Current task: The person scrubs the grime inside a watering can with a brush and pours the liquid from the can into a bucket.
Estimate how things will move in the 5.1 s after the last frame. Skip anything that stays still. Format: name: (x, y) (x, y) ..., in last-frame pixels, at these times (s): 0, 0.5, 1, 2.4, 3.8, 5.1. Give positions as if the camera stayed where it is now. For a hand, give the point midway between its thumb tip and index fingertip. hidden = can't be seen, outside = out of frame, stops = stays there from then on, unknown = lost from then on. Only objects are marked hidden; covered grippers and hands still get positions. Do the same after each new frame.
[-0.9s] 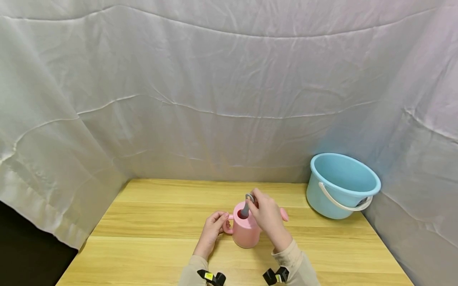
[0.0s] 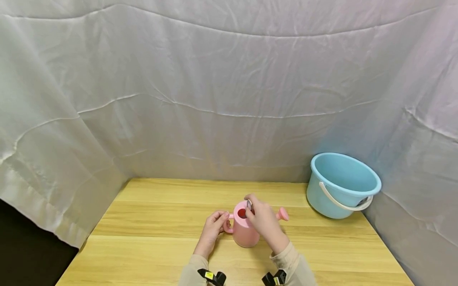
right hand: (247, 204) (246, 210) (247, 212) (243, 212) (243, 210) (246, 201)

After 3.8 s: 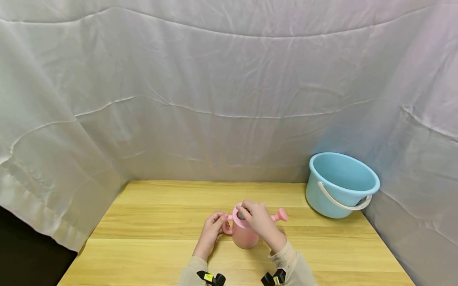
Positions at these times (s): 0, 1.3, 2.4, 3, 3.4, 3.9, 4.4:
right hand: (242, 211) (244, 202) (238, 208) (238, 203) (238, 202) (237, 208) (239, 211)

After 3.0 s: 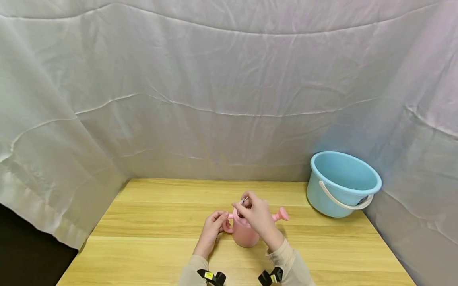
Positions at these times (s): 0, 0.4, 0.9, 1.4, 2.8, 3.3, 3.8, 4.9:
right hand: (238, 202) (239, 201) (238, 207) (239, 210) (244, 203) (246, 205) (247, 204) (251, 200)

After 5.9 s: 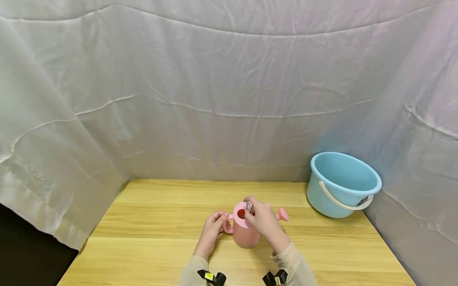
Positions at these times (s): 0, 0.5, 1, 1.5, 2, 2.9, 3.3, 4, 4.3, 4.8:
small gray-handled brush: (248, 207) (248, 211) (247, 211) (246, 212) (246, 211) (241, 213) stops

